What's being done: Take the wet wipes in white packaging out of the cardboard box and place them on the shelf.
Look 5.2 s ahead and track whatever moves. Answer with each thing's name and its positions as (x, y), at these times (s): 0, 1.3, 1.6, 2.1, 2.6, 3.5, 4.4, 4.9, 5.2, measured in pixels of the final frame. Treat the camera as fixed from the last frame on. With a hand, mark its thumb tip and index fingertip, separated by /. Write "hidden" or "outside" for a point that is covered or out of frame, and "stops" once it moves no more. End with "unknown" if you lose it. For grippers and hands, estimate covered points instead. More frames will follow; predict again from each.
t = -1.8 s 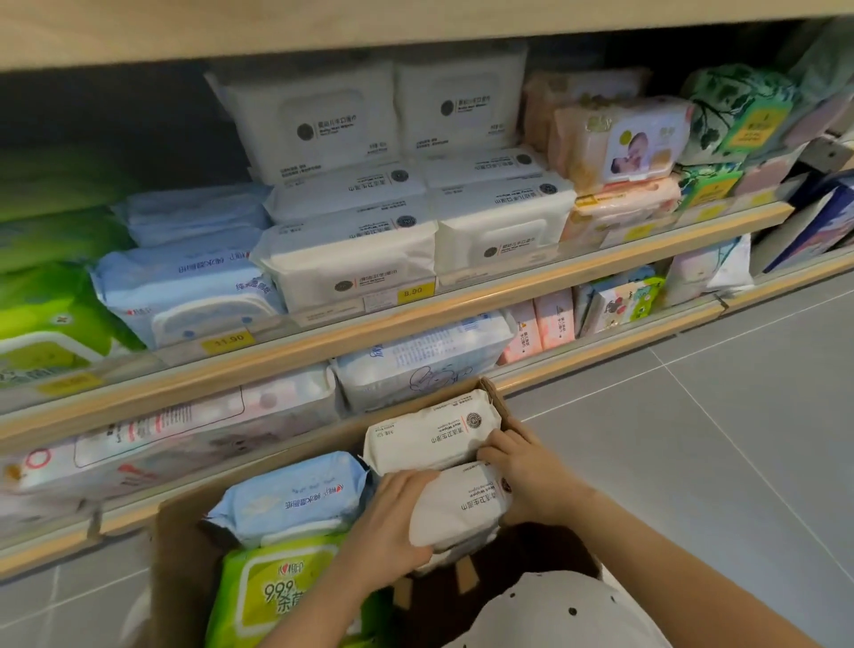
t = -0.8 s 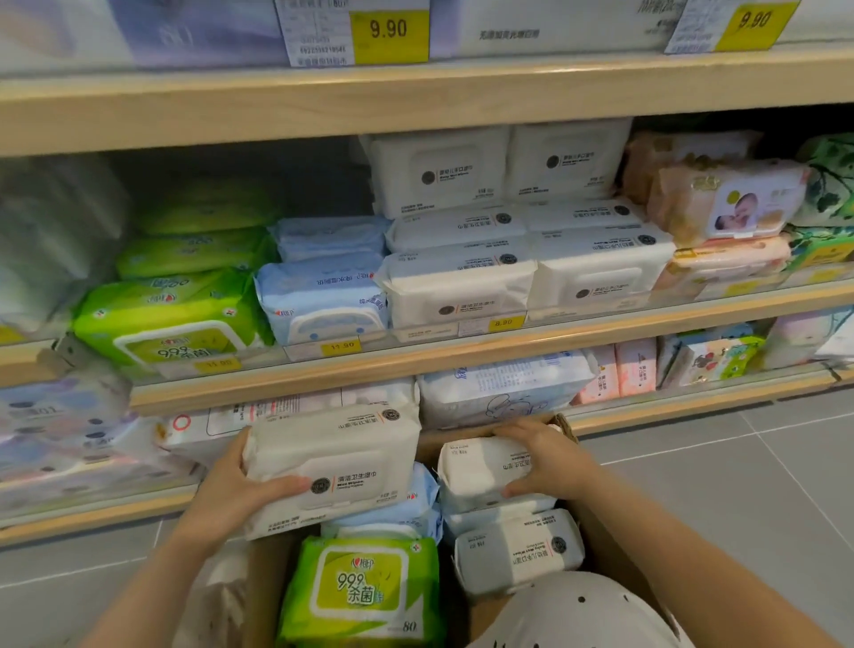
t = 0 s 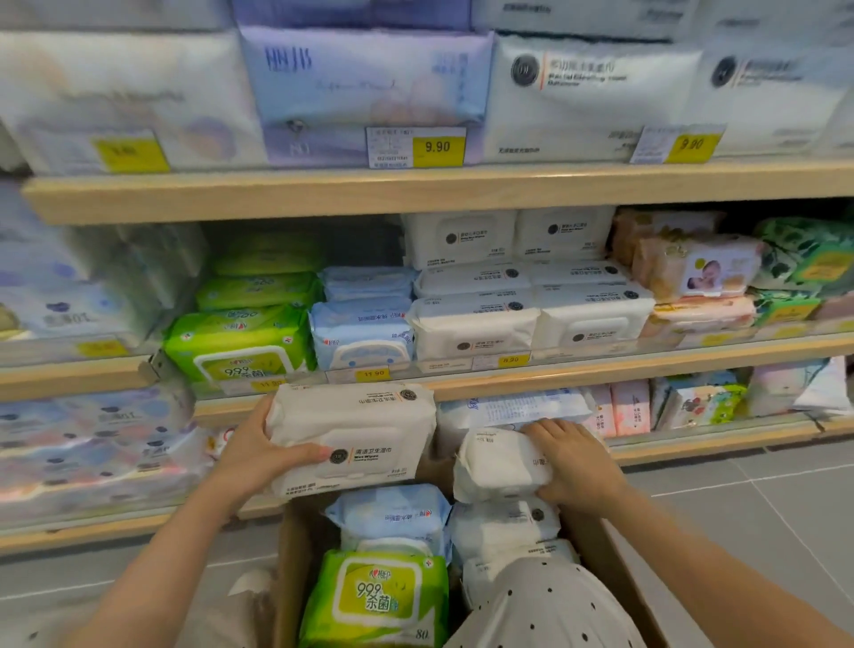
white wet wipes pack: (354, 436) (313, 332) (314, 334) (370, 336) (479, 270) (482, 279) stops
white wet wipes pack: (504, 464) (468, 265) (468, 257) (470, 229) stops
white wet wipes pack: (504, 525) (504, 525) (504, 525) (504, 525) (504, 525) (504, 525) (498, 518) (508, 480) (485, 427)
left hand: (332, 458)/(309, 397) (291, 354)/(268, 307) (291, 353)/(268, 307) (351, 368)/(320, 312) (470, 296)/(423, 240) (458, 423)/(450, 398) (442, 526)/(442, 483) (462, 523)/(446, 446) (486, 480)/(460, 388)
right hand: (533, 490)/(519, 430) (457, 298)/(494, 232) (476, 280)/(501, 224) (451, 309)/(478, 259) (503, 284)/(544, 227) (552, 391)/(558, 339) (489, 539)/(478, 487) (507, 516)/(495, 451) (491, 462)/(481, 385)

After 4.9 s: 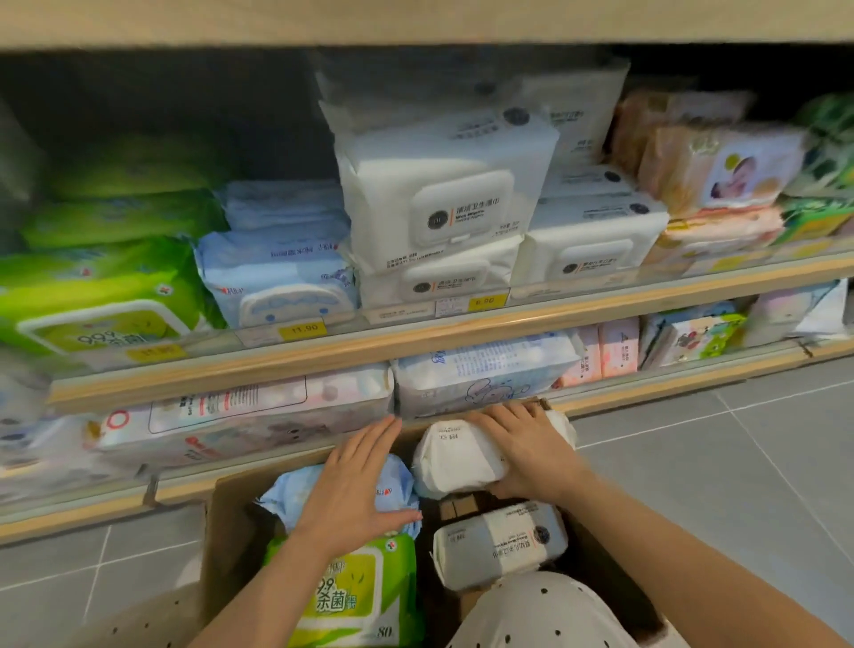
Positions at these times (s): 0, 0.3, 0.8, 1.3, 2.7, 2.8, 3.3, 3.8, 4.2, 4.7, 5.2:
white wet wipes pack: (483, 452) (451, 407) (378, 409) (374, 412) (414, 169) (425, 188) (438, 250) (440, 249) (470, 253) (618, 277) (630, 178)
white wet wipes pack: (499, 544) (499, 544) (499, 544) (493, 541) (679, 187) (660, 164) (622, 151) (590, 150) (605, 139) (613, 109) (613, 109)
left hand: (426, 510)/(405, 416) (453, 475)/(415, 349) (364, 463)/(320, 376) (355, 459)/(323, 381) (404, 227)/(288, 104) (423, 248)/(317, 123) (447, 301)/(369, 210) (467, 293)/(365, 208) (497, 292)/(399, 216) (685, 305)/(632, 196) (522, 213)/(506, 147)
right hand: (482, 490)/(466, 414) (460, 447)/(445, 342) (487, 457)/(479, 373) (494, 575)/(473, 501) (672, 245)/(688, 126) (654, 213)/(670, 105) (610, 175)/(609, 92) (601, 209)/(597, 127) (599, 180)/(617, 114) (681, 321)/(682, 172) (659, 192)/(675, 86)

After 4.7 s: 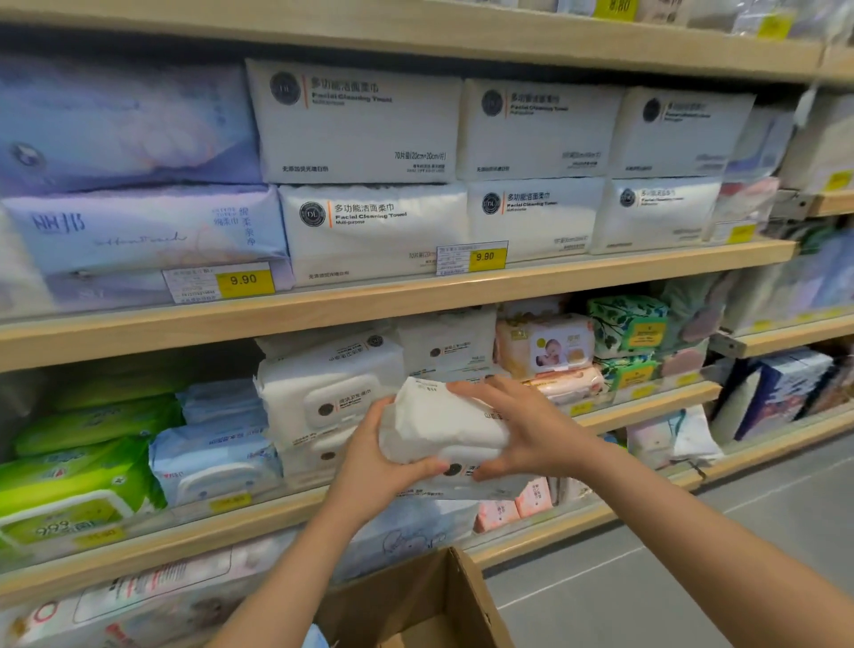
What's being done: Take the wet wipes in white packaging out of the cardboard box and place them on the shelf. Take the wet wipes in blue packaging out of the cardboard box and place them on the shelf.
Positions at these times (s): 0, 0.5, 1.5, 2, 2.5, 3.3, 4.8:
white wet wipes pack: (451, 438) (479, 361) (481, 352) stops
blue wet wipes pack: outside outside outside outside outside (142, 630) outside
left hand: (454, 462)/(417, 397) (378, 402)/(370, 359) (271, 457)/(269, 425) outside/(183, 647) outside outside/(67, 613) outside
right hand: (468, 471)/(448, 379) (475, 376)/(469, 316) (375, 448)/(366, 398) outside/(259, 615) outside/(272, 646) outside/(158, 565) outside

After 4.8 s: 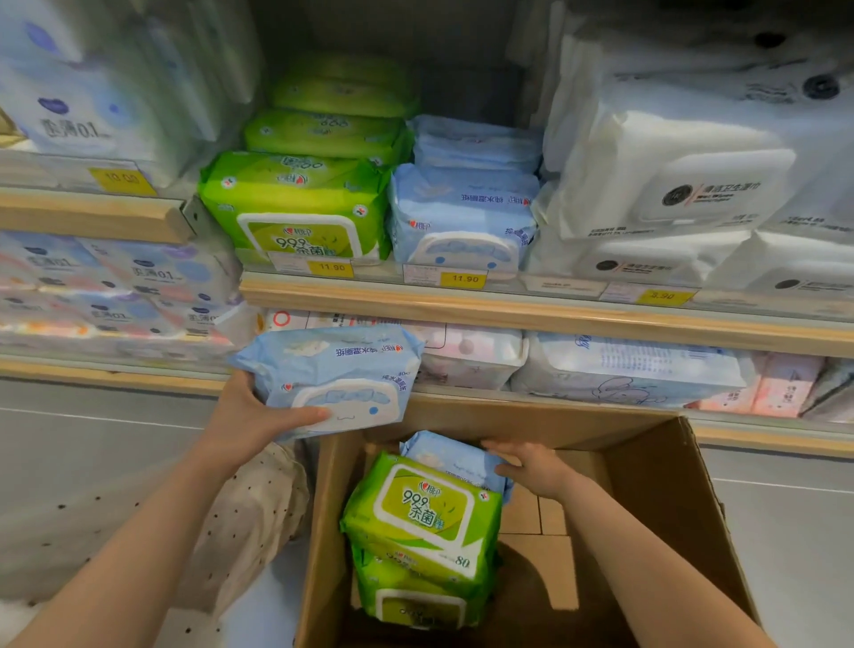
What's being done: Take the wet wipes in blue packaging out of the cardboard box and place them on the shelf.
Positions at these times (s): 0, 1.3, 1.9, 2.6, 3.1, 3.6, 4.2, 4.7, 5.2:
blue wet wipes pack: (334, 379) (374, 372) (213, 246) (83, 193) (119, 201) (138, 185) (230, 174) (385, 161) (463, 141)
blue wet wipes pack: (456, 462) (543, 467) (554, 315) (376, 122) (398, 114) (452, 77) (455, 86) (468, 49) (468, 49)
left hand: (330, 418)/(305, 368) (367, 404)/(342, 353) (236, 303)/(151, 213) (128, 246)/(57, 191) (147, 255)/(80, 196) (148, 244)/(119, 179) (235, 227)/(191, 163) (403, 215)/(333, 130) (367, 297)/(341, 170)
right hand: (496, 464)/(485, 440) (568, 469)/(555, 431) (612, 347)/(609, 220) (429, 117)/(383, 52) (400, 198)/(385, 54) (466, 130)/(417, 5) (427, 108)/(434, 41) (432, 265)/(408, 114) (514, 192)/(487, 102)

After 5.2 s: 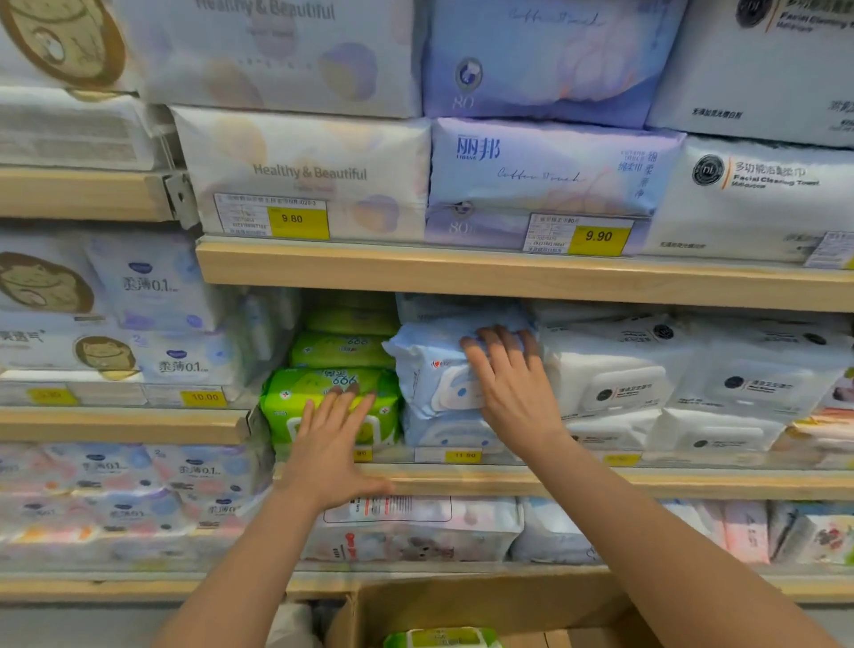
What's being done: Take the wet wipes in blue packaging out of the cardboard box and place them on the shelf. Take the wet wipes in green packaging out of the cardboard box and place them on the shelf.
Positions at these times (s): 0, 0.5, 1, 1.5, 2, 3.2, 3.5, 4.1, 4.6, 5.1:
green wet wipes pack: (443, 640) (443, 640) (443, 640) outside outside (347, 614) (344, 599) (345, 596) (345, 599) (297, 531)
green wet wipes pack: outside outside outside outside outside outside outside outside outside (528, 621)
left hand: (400, 481)/(374, 382) (396, 439)/(372, 377) (378, 586)/(374, 550) outside/(369, 600) (414, 633)/(390, 616) (339, 634)/(297, 566) (332, 620)/(297, 556) (329, 619)/(300, 555) (337, 612)/(297, 554) (298, 542)/(235, 475)
right hand: (498, 393)/(474, 342) (460, 420)/(467, 349) (461, 611)/(446, 543) outside/(443, 627) (478, 628)/(487, 620) outside outside outside outside/(478, 632) outside/(509, 536)

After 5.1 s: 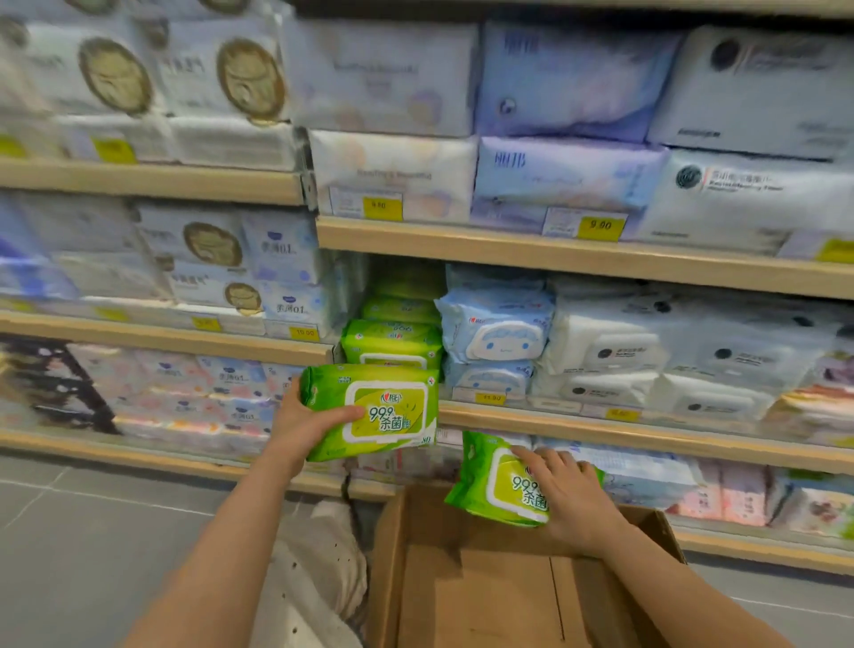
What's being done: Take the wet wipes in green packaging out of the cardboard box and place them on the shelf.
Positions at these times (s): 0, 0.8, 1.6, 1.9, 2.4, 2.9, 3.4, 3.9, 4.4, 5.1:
green wet wipes pack: (371, 410) (169, 382) (227, 393) (244, 382) (256, 378) (267, 381) (333, 368) (371, 322) (387, 311) (388, 307)
green wet wipes pack: (518, 481) (331, 311) (371, 305) (387, 289) (381, 289) (374, 282) (350, 268) stops
left hand: (373, 412)/(331, 375) (163, 382)/(119, 363) (217, 395)/(181, 372) (231, 388)/(199, 359) (244, 392)/(217, 360) (253, 392)/(231, 359) (332, 374)/(300, 339) (307, 360)/(299, 314) (315, 364)/(309, 321) (365, 358)/(375, 288)
right hand: (513, 520)/(514, 440) (380, 366)/(335, 296) (386, 354)/(347, 303) (396, 336)/(375, 295) (397, 322)/(367, 292) (371, 310)/(356, 283) (353, 413)/(335, 332) (393, 357)/(360, 294) (410, 333)/(361, 292) (419, 342)/(405, 288)

